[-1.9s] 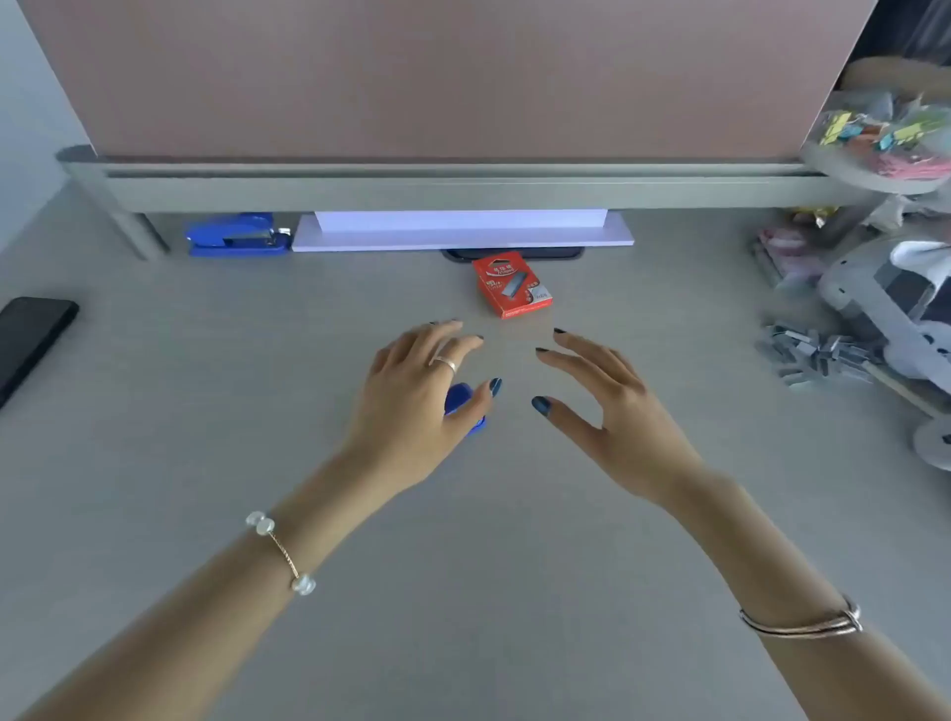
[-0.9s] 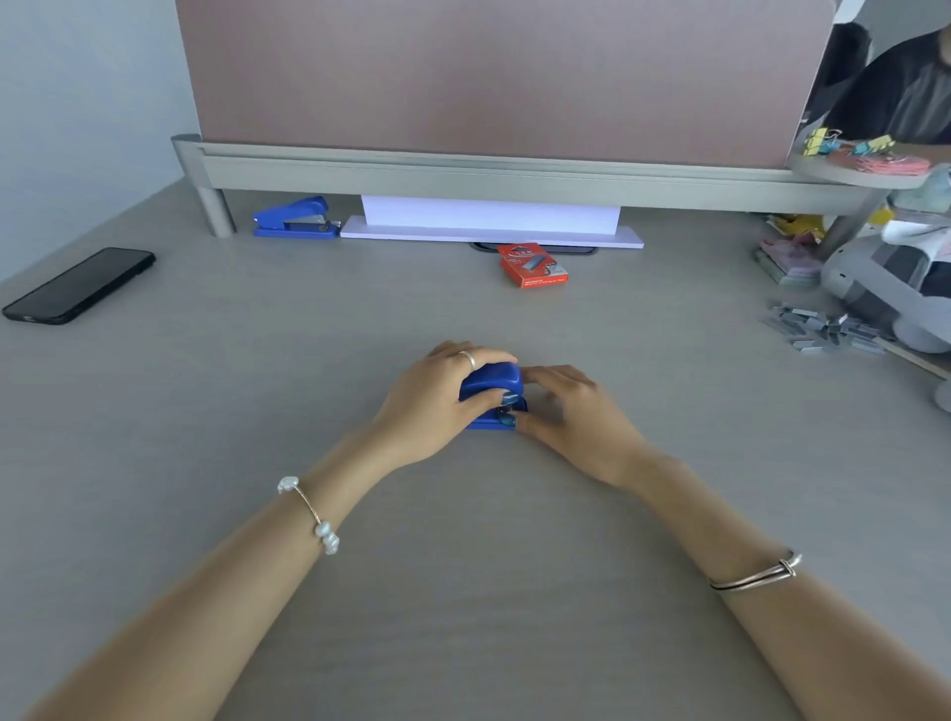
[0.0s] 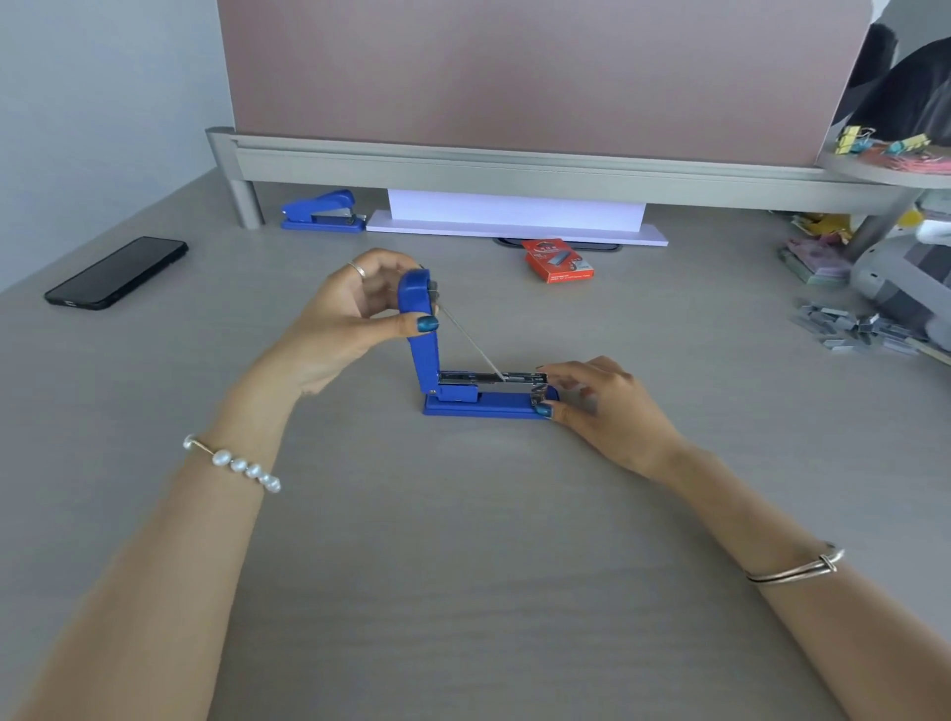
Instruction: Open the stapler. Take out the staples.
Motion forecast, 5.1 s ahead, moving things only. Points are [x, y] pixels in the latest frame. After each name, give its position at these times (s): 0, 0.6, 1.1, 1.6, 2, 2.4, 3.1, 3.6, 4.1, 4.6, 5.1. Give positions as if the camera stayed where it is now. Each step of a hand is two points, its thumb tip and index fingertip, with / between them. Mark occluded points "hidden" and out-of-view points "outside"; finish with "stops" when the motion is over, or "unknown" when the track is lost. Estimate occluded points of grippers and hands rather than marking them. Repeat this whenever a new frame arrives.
blue stapler: [468, 384] [465, 388] [486, 391] [448, 390] stops
red staple box: [559, 262] [559, 262] [559, 262] [559, 262] [548, 258] [580, 287] [627, 384] [646, 396] [644, 393] [643, 387] [635, 397]
left hand: [435, 328]/[427, 277] [372, 386]/[387, 351] [483, 406]/[486, 356] [516, 406]/[524, 360] [509, 404]/[520, 369] [536, 412]/[540, 369] [582, 421]/[606, 375] [633, 395]/[642, 380] [587, 358]/[642, 369] [593, 386]/[610, 387] [646, 417]/[640, 402]
right hand: [546, 404]/[535, 371] [556, 401]/[548, 368] [561, 394]/[551, 362] [558, 284]/[559, 270] [547, 279]/[553, 264] [582, 309]/[580, 286] [626, 414]/[623, 385] [648, 416]/[639, 381] [643, 416]/[642, 395] [639, 412]/[639, 387] [643, 416]/[635, 394]

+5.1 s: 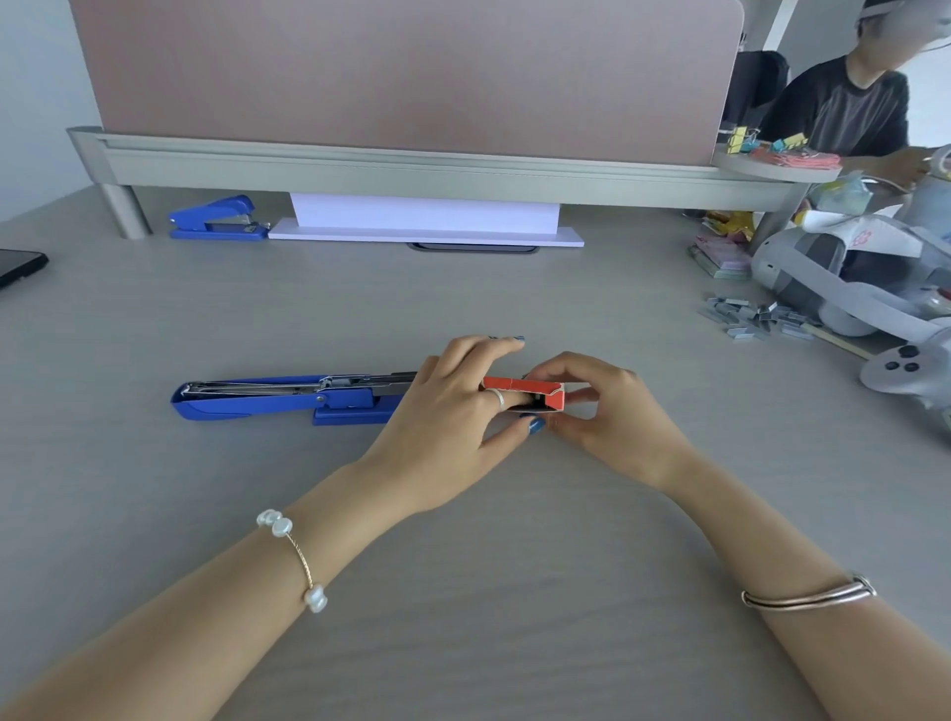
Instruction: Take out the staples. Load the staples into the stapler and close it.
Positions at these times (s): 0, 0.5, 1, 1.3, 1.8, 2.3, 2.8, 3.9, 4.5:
red staple box: [525, 394] [531, 389] [540, 373] [560, 355] [544, 368] [529, 386] [526, 390] [538, 376] [538, 376]
small strip of staples: hidden hidden [506, 342] [497, 380] [485, 430] [485, 430] [485, 430] [505, 376] [500, 382]
left hand: [532, 413]/[534, 400] [517, 401]/[536, 390] [504, 342]/[502, 331] [486, 421]/[498, 400] [513, 356]/[519, 313] [504, 366]/[526, 353] [507, 379]/[532, 369] [502, 365]/[504, 362] [469, 336]/[469, 341]
right hand: [537, 414]/[526, 391] [537, 412]/[532, 385] [545, 399]/[546, 375] [569, 381]/[571, 359] [543, 393]/[544, 365] [526, 407]/[525, 382] [526, 411]/[524, 385] [504, 408]/[502, 376] [503, 402]/[499, 382]

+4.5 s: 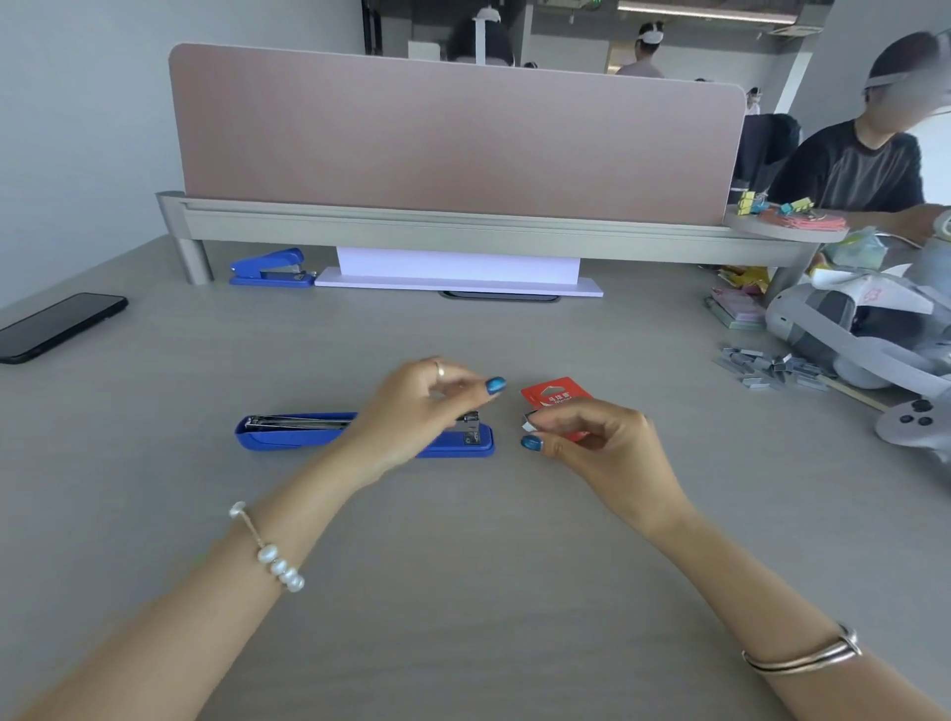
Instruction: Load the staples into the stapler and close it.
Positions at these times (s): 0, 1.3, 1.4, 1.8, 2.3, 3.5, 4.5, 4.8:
blue stapler: [349, 433] [385, 434] [382, 434] [372, 432] stops
small strip of staples: [529, 425] [447, 412] [446, 413] [446, 416] [448, 412] [465, 405] [457, 410] hidden
left hand: [502, 383]/[501, 387] [304, 456]/[315, 404] [296, 455]/[308, 408] [296, 403]/[299, 365] [303, 393]/[301, 356] [314, 388]/[309, 344] stops
right hand: [530, 443]/[527, 425] [467, 418]/[459, 418] [467, 418]/[459, 420] [464, 421]/[458, 422] [469, 411]/[463, 415] [483, 399]/[468, 393] [470, 409]/[461, 399] [471, 414]/[459, 399]

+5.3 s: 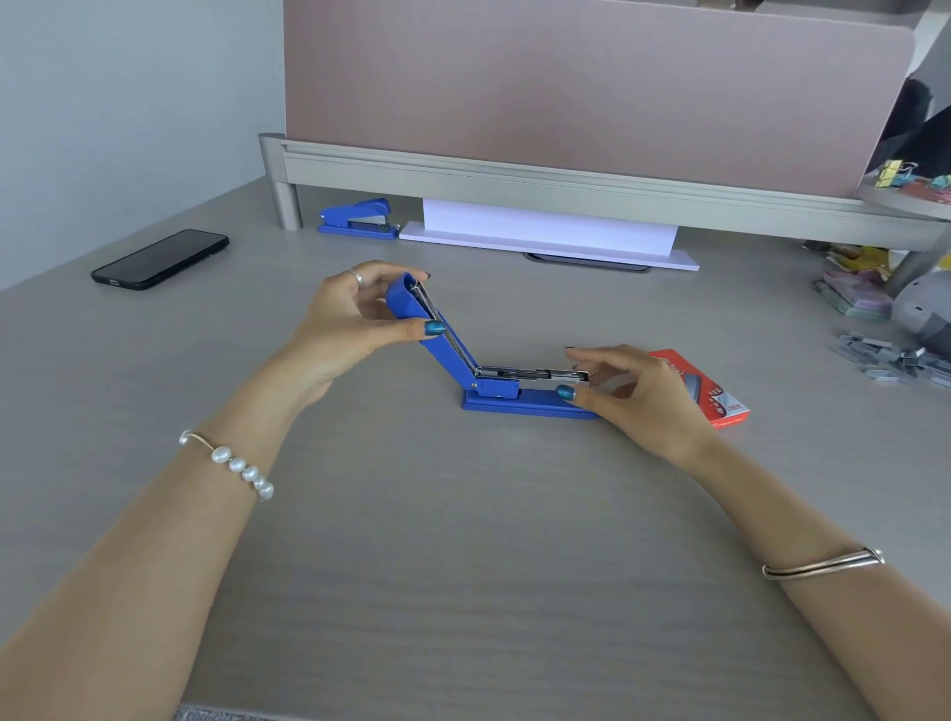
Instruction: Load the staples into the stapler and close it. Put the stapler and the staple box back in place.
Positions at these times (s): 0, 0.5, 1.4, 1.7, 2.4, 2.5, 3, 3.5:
blue stapler: [489, 381] [526, 366] [539, 385] [529, 384] [532, 340] [536, 312] [535, 257] [527, 266]
red staple box: [703, 389] [703, 389] [663, 378] [659, 410] [647, 357] [649, 323] [623, 258] [607, 273]
left hand: [438, 329]/[430, 279] [543, 336]/[541, 278] [546, 380]/[567, 341] [518, 395]/[539, 356] [511, 349]/[536, 311] [516, 323]/[540, 285] [525, 264]/[538, 237] [516, 274]/[529, 249]
right hand: [569, 388]/[565, 348] [633, 323]/[599, 322] [638, 382]/[639, 373] [630, 444]/[630, 388] [629, 396]/[631, 362] [629, 362]/[635, 329] [604, 292]/[611, 267] [590, 302]/[597, 285]

